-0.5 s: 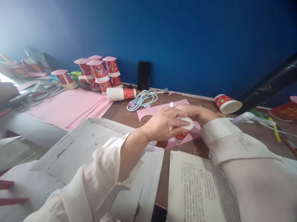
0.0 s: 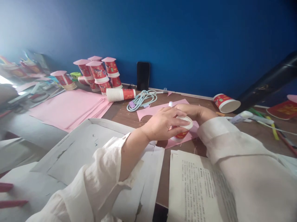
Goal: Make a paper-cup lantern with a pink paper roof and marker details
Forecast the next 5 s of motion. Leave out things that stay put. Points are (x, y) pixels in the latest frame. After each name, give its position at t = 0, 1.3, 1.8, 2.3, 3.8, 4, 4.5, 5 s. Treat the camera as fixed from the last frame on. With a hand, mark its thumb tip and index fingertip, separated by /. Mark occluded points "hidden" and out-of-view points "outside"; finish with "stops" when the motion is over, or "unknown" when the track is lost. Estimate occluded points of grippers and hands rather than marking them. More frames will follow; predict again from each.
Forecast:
red paper cup: (184, 127) (147, 96) (132, 92) (144, 94) (116, 108) stops
white marker pen: (171, 105) (216, 117) (213, 117) (214, 119) (204, 119) (204, 119) (197, 121) (196, 121)
small purple marker cap: hidden hidden hidden hidden hidden (163, 109) (170, 117) (177, 119)
left hand: (186, 129)/(190, 126) (152, 98)/(142, 81) (133, 87)/(125, 72) (139, 90)/(134, 84) (150, 103)/(151, 104) (164, 110)/(164, 109) (169, 118)/(174, 116) (173, 120)/(175, 118)
right hand: (171, 111)/(173, 109) (205, 114)/(202, 116) (201, 113)/(198, 115) (201, 115)/(200, 111) (194, 116)/(193, 114) (196, 116)/(191, 115) (190, 120)/(187, 118) (187, 120)/(184, 117)

